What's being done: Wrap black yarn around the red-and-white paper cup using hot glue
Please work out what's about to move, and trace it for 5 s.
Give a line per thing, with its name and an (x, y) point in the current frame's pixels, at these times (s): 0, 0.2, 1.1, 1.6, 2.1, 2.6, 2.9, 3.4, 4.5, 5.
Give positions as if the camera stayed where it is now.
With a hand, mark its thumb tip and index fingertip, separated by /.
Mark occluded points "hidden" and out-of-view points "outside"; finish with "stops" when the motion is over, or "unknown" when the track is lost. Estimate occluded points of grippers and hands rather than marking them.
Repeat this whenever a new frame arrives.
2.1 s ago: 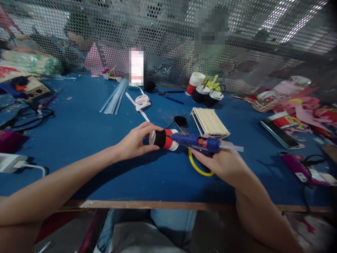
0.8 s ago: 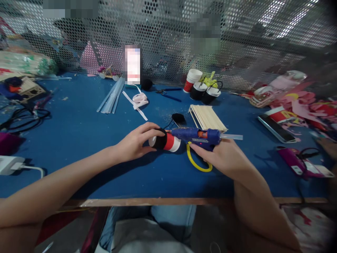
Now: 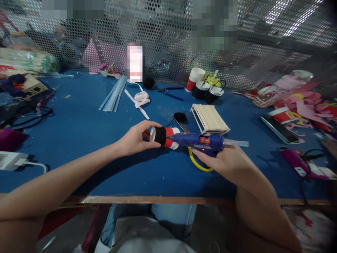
red-and-white paper cup partly wrapped in black yarn: (165, 137) (165, 136) (169, 141) (170, 143) (169, 143) (169, 144) (169, 144) (172, 147) (174, 154) (175, 154)
blue hot glue gun: (201, 142) (202, 139) (207, 123) (215, 108) (212, 111) (211, 112) (210, 112) (214, 115) stops
left hand: (160, 145)/(161, 128) (161, 144)/(160, 127) (162, 151)/(167, 134) (162, 153)/(168, 135) (162, 153)/(167, 136) (162, 153)/(168, 136) (162, 153)/(167, 136) (162, 155)/(170, 139) (165, 162)/(170, 142) (164, 162)/(173, 146)

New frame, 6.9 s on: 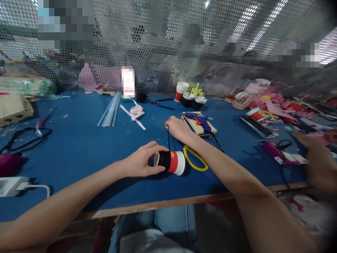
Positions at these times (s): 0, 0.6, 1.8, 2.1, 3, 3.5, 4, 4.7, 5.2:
red-and-white paper cup partly wrapped in black yarn: (170, 162) (169, 156) (171, 158) (168, 152) (168, 152) (165, 146) (161, 142) stops
blue hot glue gun: (201, 120) (201, 120) (201, 120) (201, 120) (203, 117) (201, 108) (191, 130) (187, 144) (188, 142)
left hand: (163, 169)/(169, 151) (164, 164)/(167, 147) (164, 166)/(170, 148) (160, 159)/(166, 144) (160, 160)/(166, 145) (158, 155)/(163, 140) (156, 150)/(158, 135) stops

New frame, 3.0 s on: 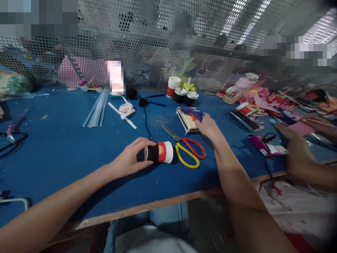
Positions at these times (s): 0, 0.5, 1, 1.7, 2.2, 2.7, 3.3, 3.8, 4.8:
red-and-white paper cup partly wrapped in black yarn: (159, 153) (156, 147) (152, 143) (151, 142) (152, 143) (153, 144) (153, 146) (155, 147) (152, 143)
blue hot glue gun: (194, 114) (192, 107) (181, 130) (178, 145) (178, 143) (178, 146) (181, 140) (180, 139) (178, 145)
left hand: (151, 161)/(156, 145) (149, 157)/(153, 141) (147, 151)/(149, 135) (147, 150)/(149, 134) (146, 151)/(150, 134) (146, 151)/(150, 135) (146, 151)/(152, 138) (145, 151)/(153, 140) (147, 152)/(148, 134)
right hand: (196, 120)/(202, 118) (191, 120)/(194, 118) (177, 142)/(175, 142) (178, 149)/(176, 152) (179, 149)/(178, 153) (181, 150)/(178, 155) stops

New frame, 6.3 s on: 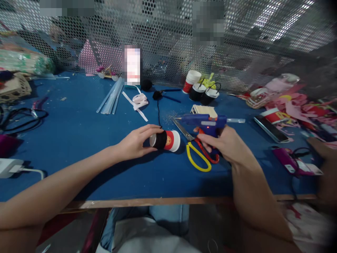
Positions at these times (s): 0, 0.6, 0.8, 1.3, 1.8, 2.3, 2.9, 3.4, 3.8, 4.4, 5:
red-and-white paper cup partly wrapped in black yarn: (165, 141) (166, 141) (166, 143) (170, 146) (169, 148) (171, 150) (170, 149) (171, 148) (172, 151) (171, 155) (164, 136)
blue hot glue gun: (204, 124) (206, 112) (214, 118) stops
left hand: (157, 149)/(164, 132) (157, 149)/(163, 131) (157, 150)/(165, 134) (159, 153)/(169, 137) (159, 157)/(166, 138) (160, 157)/(169, 142) (164, 150)/(164, 136) (164, 156)/(166, 138) (162, 159)/(169, 144) (160, 163)/(174, 146) (159, 146)/(159, 129)
right hand: (198, 134)/(200, 136) (210, 114)/(216, 119) (198, 114)/(197, 119) (170, 125)/(168, 129) (174, 124)/(176, 127) (171, 127)/(174, 131) (168, 132)/(171, 135) (171, 130)/(173, 135) (169, 133)/(172, 136) (166, 132)/(167, 135) (174, 151)/(177, 123)

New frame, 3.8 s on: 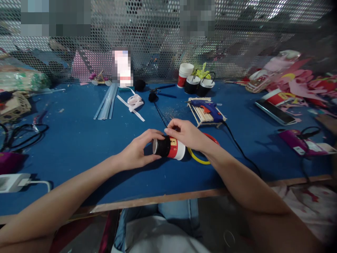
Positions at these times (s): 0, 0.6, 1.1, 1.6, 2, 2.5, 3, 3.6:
red-and-white paper cup partly wrapped in black yarn: (170, 148) (169, 152) (160, 134) (164, 143) (164, 142) (162, 142) (160, 138) (160, 138)
blue hot glue gun: (209, 109) (209, 109) (209, 109) (205, 107) (210, 99) (191, 114) (193, 123) (193, 131)
left hand: (161, 157)/(165, 141) (159, 161)/(171, 142) (157, 145)/(155, 128) (155, 152)/(161, 134) (155, 151)/(162, 133) (155, 149)/(161, 132) (154, 145)/(159, 131) (155, 145)/(158, 129)
right hand: (165, 130)/(168, 133) (161, 130)/(164, 132) (172, 148)/(172, 119) (211, 112)/(211, 110) (209, 109)/(216, 100) (188, 129)/(184, 126) (186, 135)/(201, 144) (187, 140)/(193, 144)

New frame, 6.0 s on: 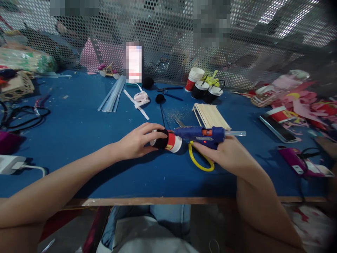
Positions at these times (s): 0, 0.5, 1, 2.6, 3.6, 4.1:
red-and-white paper cup partly wrapped in black yarn: (167, 141) (165, 140) (164, 139) (167, 143) (167, 143) (171, 148)
blue hot glue gun: (202, 136) (201, 137) hidden hidden (218, 118) (218, 118)
left hand: (158, 147)/(166, 138) (159, 147)/(166, 133) (160, 144)/(162, 129) (160, 151)/(167, 136) (161, 152)/(168, 134) (163, 157)/(168, 138)

